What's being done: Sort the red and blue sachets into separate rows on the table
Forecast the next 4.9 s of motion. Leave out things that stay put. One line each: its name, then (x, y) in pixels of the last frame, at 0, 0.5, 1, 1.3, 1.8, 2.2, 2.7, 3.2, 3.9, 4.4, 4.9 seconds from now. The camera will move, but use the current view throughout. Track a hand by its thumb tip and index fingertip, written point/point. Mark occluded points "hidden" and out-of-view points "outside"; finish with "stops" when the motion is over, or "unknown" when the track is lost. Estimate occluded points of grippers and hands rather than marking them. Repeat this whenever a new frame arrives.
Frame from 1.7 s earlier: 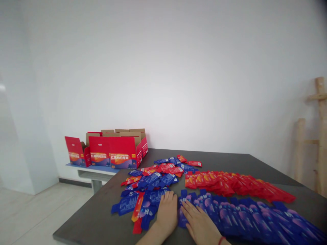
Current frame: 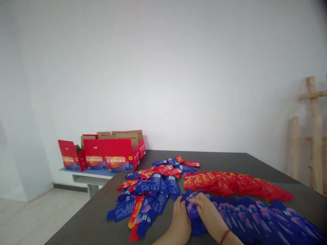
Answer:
blue sachet: (192, 208) (187, 208) (180, 218) (180, 219) (180, 219) (180, 219) hidden hidden hidden hidden hidden
blue sachet: (173, 186) (173, 186) (173, 185) (176, 190) (179, 189) (174, 174) (182, 202) (185, 202) (181, 211) hidden hidden
blue sachet: (161, 202) (161, 202) hidden hidden hidden hidden hidden (164, 197) (166, 196) (183, 206) (189, 210)
left hand: (183, 221)/(186, 203) (184, 219)/(188, 201) (179, 199)/(176, 182) (186, 200)/(180, 186) (184, 198)/(175, 180) (177, 178)/(178, 174) (178, 202)/(182, 199) (161, 205)/(164, 199) (167, 211)/(168, 202) (183, 196)/(183, 202) (184, 199)/(187, 193)
right hand: (200, 205)/(188, 201) (192, 214)/(186, 215) (184, 233)/(179, 214) (191, 228)/(187, 214) (185, 238)/(179, 215) (184, 240)/(179, 216) (184, 190)/(181, 190) (187, 197)/(183, 183) (179, 225)/(181, 204) (189, 205)/(185, 196) (196, 208)/(188, 192)

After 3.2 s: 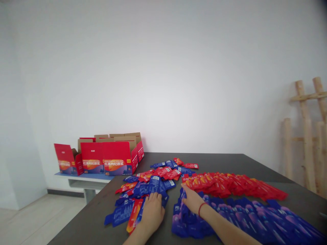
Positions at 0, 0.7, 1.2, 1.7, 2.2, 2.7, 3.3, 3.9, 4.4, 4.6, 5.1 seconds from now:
blue sachet: (183, 203) (181, 211) hidden hidden hidden hidden hidden hidden hidden hidden hidden
blue sachet: (162, 199) (165, 199) (182, 208) (188, 212) (181, 212) (181, 212) hidden hidden hidden hidden hidden
blue sachet: (144, 222) (144, 222) (144, 222) (144, 222) (144, 219) (162, 211) (183, 202) (182, 219) (191, 207) (188, 203) (183, 207)
left hand: (160, 208)/(163, 201) (165, 214)/(166, 205) (182, 198)/(182, 204) (183, 201)/(186, 195) (167, 198)/(168, 194) (156, 223)/(162, 207) (175, 206)/(187, 200) (177, 215)/(186, 210) (189, 210)/(191, 206) (190, 215)/(192, 208) (181, 205)/(185, 200)
right hand: (185, 199)/(181, 185) (178, 228)/(180, 206) (187, 207)/(183, 198) (195, 210)/(187, 194) (189, 224)/(190, 214) (187, 227)/(184, 210) (195, 213)/(191, 215) (191, 231)/(183, 211) unknown

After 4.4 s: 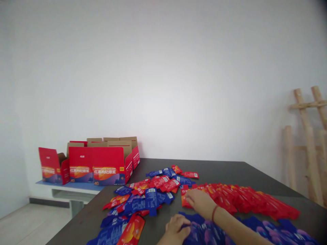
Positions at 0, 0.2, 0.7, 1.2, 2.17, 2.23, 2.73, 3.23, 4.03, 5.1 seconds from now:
blue sachet: (193, 230) (189, 225) (184, 231) (177, 238) (177, 238) (177, 238) hidden hidden hidden hidden
blue sachet: (151, 201) (151, 201) (151, 201) (151, 198) (172, 211) (176, 216) (181, 222) (183, 234) (178, 238) outside
blue sachet: (137, 205) (137, 205) (137, 205) (137, 205) (137, 205) (137, 205) (137, 205) (137, 205) (137, 205) (158, 227)
left hand: (189, 232)/(192, 225) (192, 238)/(193, 228) (180, 224)/(185, 218) (149, 208)/(151, 200) (168, 202)/(169, 200) (170, 206)/(170, 203) (167, 240)/(171, 218) (169, 244)/(171, 233) outside/(177, 243) (150, 228)/(159, 228)

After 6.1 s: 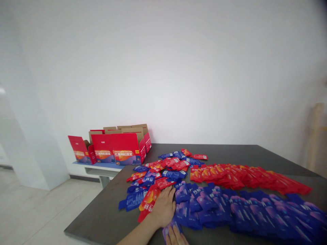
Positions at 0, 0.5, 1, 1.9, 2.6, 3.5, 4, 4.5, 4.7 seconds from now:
blue sachet: (170, 218) (169, 232) (185, 215) (184, 209) (179, 211) (183, 201) (183, 201) hidden hidden
red sachet: (149, 201) (149, 201) (149, 201) (149, 201) (160, 204) (164, 222) (159, 213) (188, 170) (193, 171)
left hand: (175, 203)/(175, 190) (178, 207)/(181, 189) (179, 215)/(188, 200) (185, 229)/(184, 218) (152, 216)/(157, 193) (162, 205)/(170, 190) (161, 188)/(167, 187) (163, 181)/(167, 182) (165, 185)/(168, 184)

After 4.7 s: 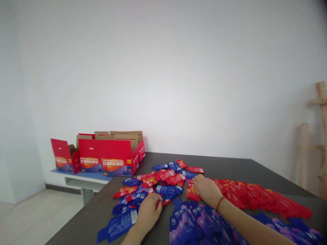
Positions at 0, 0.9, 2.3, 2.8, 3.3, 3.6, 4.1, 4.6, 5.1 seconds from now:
red sachet: (163, 202) (160, 202) outside (179, 197) (187, 193) (191, 192) (194, 188) hidden hidden
blue sachet: (168, 191) (168, 191) (168, 191) (169, 192) (169, 193) (164, 193) (164, 194) (172, 202) (182, 210)
left hand: (158, 204)/(162, 203) (151, 205)/(156, 204) (154, 220)/(162, 208) (161, 198)/(168, 192) (165, 202)/(169, 191) (164, 200)/(170, 192) (162, 186)/(162, 186) (177, 214)/(177, 219) (159, 201)/(162, 207)
right hand: (196, 187)/(193, 185) (187, 191)/(185, 189) outside/(151, 238) (189, 202)/(182, 194) unknown

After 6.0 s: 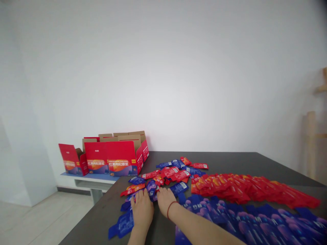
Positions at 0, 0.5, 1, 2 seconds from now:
blue sachet: (152, 191) (164, 194) (171, 193) (184, 215)
left hand: (146, 201)/(146, 191) (160, 191)/(163, 189) (168, 193)/(170, 193) (183, 218)/(188, 217)
right hand: (160, 195)/(158, 195) (173, 195)/(168, 183) (198, 196)/(193, 197) (183, 244)/(184, 218)

